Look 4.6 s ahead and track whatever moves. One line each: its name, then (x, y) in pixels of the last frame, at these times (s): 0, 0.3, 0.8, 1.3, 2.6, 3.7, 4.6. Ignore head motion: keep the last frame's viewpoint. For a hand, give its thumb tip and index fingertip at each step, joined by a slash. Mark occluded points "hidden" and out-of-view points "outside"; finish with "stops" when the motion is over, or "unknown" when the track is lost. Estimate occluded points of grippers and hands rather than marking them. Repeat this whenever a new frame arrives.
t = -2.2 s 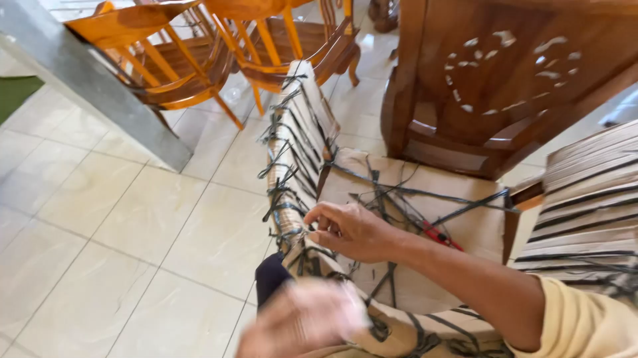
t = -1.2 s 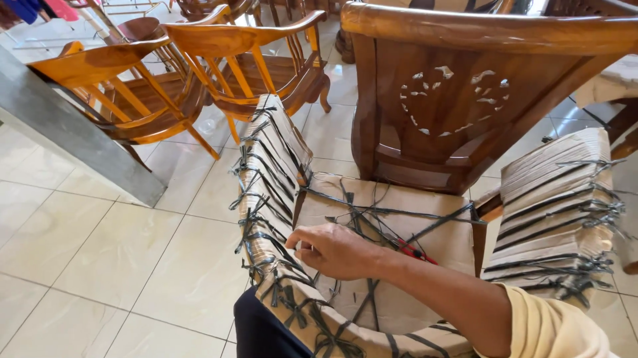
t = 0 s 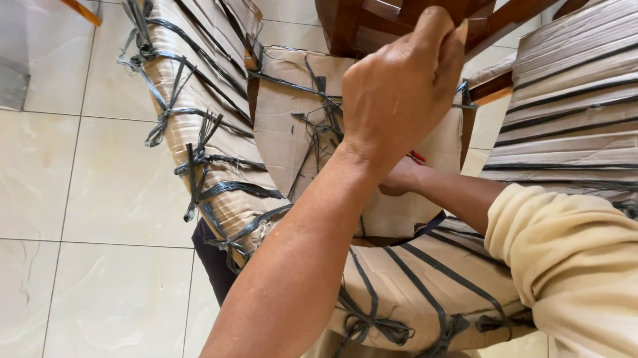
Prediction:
black plastic raffia string: (398, 161) (399, 149) (402, 120) (491, 46) (394, 2) outside outside
left hand: (454, 28)/(438, 41) (457, 24)/(440, 34) (427, 3)/(397, 12) (408, 10)/(404, 52) outside/(325, 25) (368, 9)/(382, 24) (289, 13)/(311, 31)
right hand: (388, 175)/(391, 182) (402, 181)/(413, 179) (403, 89)/(387, 103) outside (457, 5)/(435, 15) (410, 58)/(395, 62) outside

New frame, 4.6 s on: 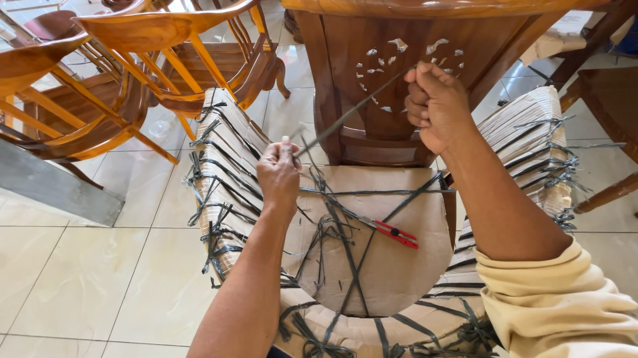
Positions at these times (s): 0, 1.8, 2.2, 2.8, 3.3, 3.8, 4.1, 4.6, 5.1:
black plastic raffia string: (349, 112) (360, 116) (351, 113) (348, 125) (346, 136) (343, 140) (352, 144) (344, 142) (343, 151)
left hand: (285, 142)/(298, 148) (306, 136)/(306, 150) (269, 127)/(275, 144) (254, 135)/(247, 133) (342, 144)/(345, 142) (341, 145)/(343, 143) (349, 151)/(348, 148) (342, 146)/(346, 152) (346, 151)/(346, 154)

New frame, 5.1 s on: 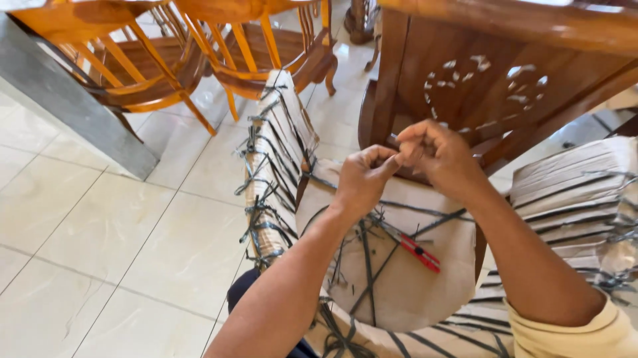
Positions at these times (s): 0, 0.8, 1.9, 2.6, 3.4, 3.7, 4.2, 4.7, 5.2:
black plastic raffia string: (399, 159) (402, 165) (402, 159) (396, 167) (416, 160) (413, 186) (424, 210) (427, 218) (431, 216)
left hand: (403, 160)/(401, 163) (399, 170)/(398, 169) (394, 168)/(394, 169) (393, 166)/(394, 171) (402, 182)/(400, 180) (406, 209)/(401, 211) (397, 165)/(396, 176) (388, 161)/(390, 192) (372, 152)/(378, 178)
right hand: (404, 147)/(403, 138) (398, 146)/(410, 175) (409, 138)/(420, 172) (403, 155)/(402, 160) (432, 123)/(427, 149) (431, 124)/(424, 148) (418, 130)/(415, 158) (401, 161)/(403, 166) (405, 164)/(402, 168)

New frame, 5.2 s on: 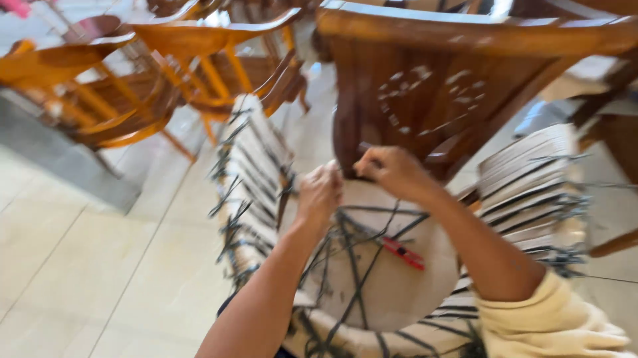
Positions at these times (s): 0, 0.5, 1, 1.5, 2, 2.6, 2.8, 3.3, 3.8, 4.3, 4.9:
black plastic raffia string: (393, 214) (291, 218) (328, 195) (295, 239) (288, 243) (204, 225) (236, 206) (250, 191) (248, 181) (243, 172) (240, 185)
left hand: (331, 161)/(340, 184) (216, 254)/(219, 257) (195, 303)/(210, 304) (250, 272)/(261, 277) (262, 246)/(275, 257) (180, 204)/(192, 206) (204, 188)/(215, 194) (252, 199)/(255, 199) (243, 179)/(248, 195) (228, 180)/(234, 192) (228, 185)/(229, 197)
right hand: (363, 169)/(361, 173) (332, 205)/(332, 205) (344, 193)/(348, 195) (300, 243)/(301, 242) (291, 249)/(293, 254) (281, 199)/(284, 208) (272, 193)/(276, 199) (251, 183)/(255, 185) (260, 180)/(253, 186) (267, 160)/(260, 168) (278, 162)/(274, 148)

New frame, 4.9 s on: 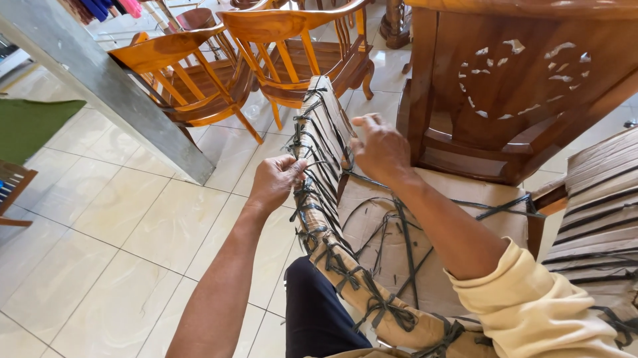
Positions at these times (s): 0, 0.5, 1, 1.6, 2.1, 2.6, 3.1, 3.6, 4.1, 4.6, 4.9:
black plastic raffia string: (317, 163) (307, 163) (298, 172) (305, 176) (308, 174) (315, 181) (318, 167) (313, 169) (311, 171) (308, 174) (302, 167)
left hand: (306, 162)/(305, 173) (306, 159)/(306, 173) (302, 159)/(300, 173) (299, 177)/(300, 174) (297, 179)/(295, 178) (294, 186)/(296, 194) (314, 181)/(314, 175) (315, 176)/(314, 176) (313, 170)/(310, 172) (306, 162)/(303, 166) (299, 156)/(303, 166)
right hand: (354, 143)/(351, 129) (312, 171)/(310, 158) (307, 174)/(303, 170) (312, 174)/(308, 174) (317, 174)/(316, 176) (341, 171)/(341, 181) (328, 141)/(328, 152) (320, 159)/(306, 150) (320, 170)/(311, 167) (314, 171)/(309, 168) (307, 171)/(306, 170)

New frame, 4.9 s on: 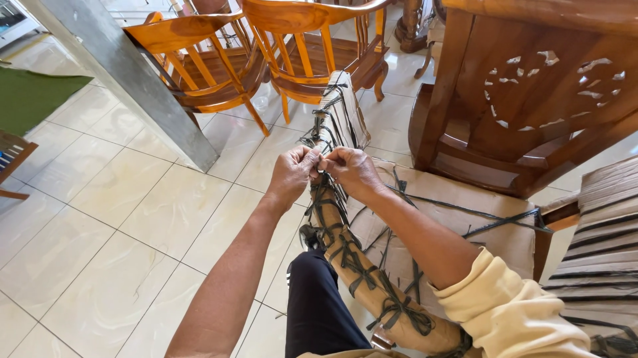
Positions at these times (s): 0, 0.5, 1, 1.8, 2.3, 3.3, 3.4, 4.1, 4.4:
black plastic raffia string: (320, 160) (318, 162) (319, 162) (316, 167) (320, 171) (312, 175) (310, 176) hidden hidden
left hand: (319, 148)/(321, 159) (316, 148)/(318, 159) (319, 170)/(305, 152) (312, 170)/(311, 160) (317, 175)/(318, 167) (297, 190)/(293, 190) (297, 192)/(293, 192) (375, 171)/(377, 151) (474, 171)/(479, 162)
right hand: (325, 164)/(324, 163) (321, 167)/(321, 160) (324, 164)/(318, 158) (327, 167)/(322, 171) (326, 161)/(323, 166) (325, 171)/(328, 173) (325, 172)/(329, 174) (402, 182)/(397, 176) (436, 182)/(432, 179)

